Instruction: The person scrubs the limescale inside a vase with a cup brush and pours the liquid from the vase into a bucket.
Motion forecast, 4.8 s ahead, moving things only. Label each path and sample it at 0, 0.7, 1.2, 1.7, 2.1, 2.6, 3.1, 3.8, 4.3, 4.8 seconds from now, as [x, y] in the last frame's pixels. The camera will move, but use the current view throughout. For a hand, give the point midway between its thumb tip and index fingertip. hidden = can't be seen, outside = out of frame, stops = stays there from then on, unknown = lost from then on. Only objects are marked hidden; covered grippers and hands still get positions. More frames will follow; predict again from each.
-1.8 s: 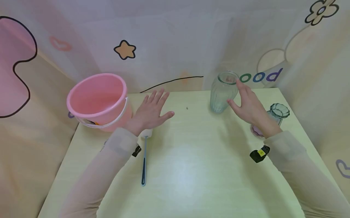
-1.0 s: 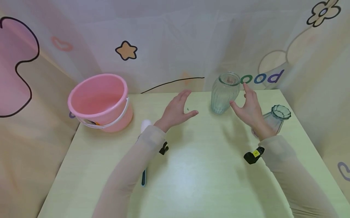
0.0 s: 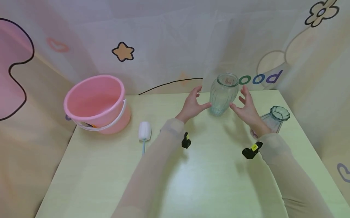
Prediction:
clear green ribbed glass vase: [223, 94] [223, 94] [223, 95] [223, 94] [223, 94] [222, 96] [216, 94] [201, 103] [191, 113] [187, 123]
left hand: [206, 95] [212, 94] [215, 92] [215, 92] [216, 92] [215, 94] [210, 93] [194, 101] [185, 112] [181, 123]
right hand: [235, 96] [232, 95] [230, 95] [228, 93] [227, 93] [225, 94] [221, 93] [206, 101] [197, 112] [194, 121]

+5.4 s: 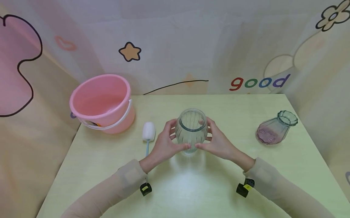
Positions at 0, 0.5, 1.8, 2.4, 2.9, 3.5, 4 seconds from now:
left hand: [185, 131] [185, 135] [186, 136] [169, 137] [155, 155] [153, 166] [160, 160]

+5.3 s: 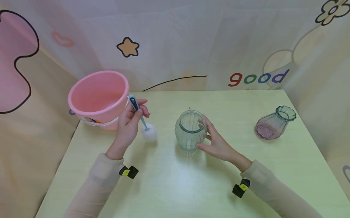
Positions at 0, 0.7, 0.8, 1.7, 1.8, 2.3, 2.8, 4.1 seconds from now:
blue cup brush with white sponge head: [143, 121] [141, 117] [138, 116] [144, 91] [147, 89] [170, 95] [180, 98] [185, 120]
left hand: [147, 105] [133, 104] [129, 105] [111, 81] [114, 79] [150, 82] [173, 81] [188, 101]

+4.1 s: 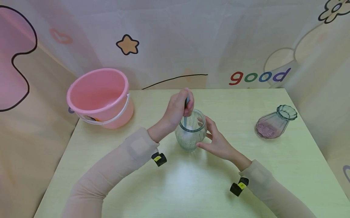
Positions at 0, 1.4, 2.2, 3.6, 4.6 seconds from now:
blue cup brush with white sponge head: [185, 119] [189, 115] [192, 119] [192, 116] [191, 124]
left hand: [189, 100] [197, 97] [197, 102] [198, 99] [199, 110]

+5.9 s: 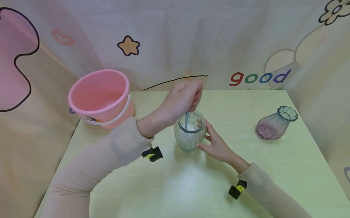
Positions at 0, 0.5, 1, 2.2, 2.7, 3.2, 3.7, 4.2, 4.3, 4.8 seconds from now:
blue cup brush with white sponge head: [188, 112] [182, 117] [181, 124] [184, 107] [184, 109] [186, 118] [186, 115] [186, 105] [185, 102] [183, 104]
left hand: [195, 97] [186, 103] [185, 111] [190, 93] [189, 95] [191, 103] [191, 100] [191, 89] stops

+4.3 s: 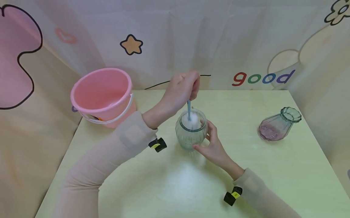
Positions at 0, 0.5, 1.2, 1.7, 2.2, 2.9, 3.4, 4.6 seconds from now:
blue cup brush with white sponge head: [189, 102] [186, 104] [186, 119] [187, 118] [189, 115] [192, 116] [190, 122] [192, 117]
left hand: [194, 87] [192, 87] [191, 105] [192, 104] [194, 101] [197, 101] [195, 108] [196, 100]

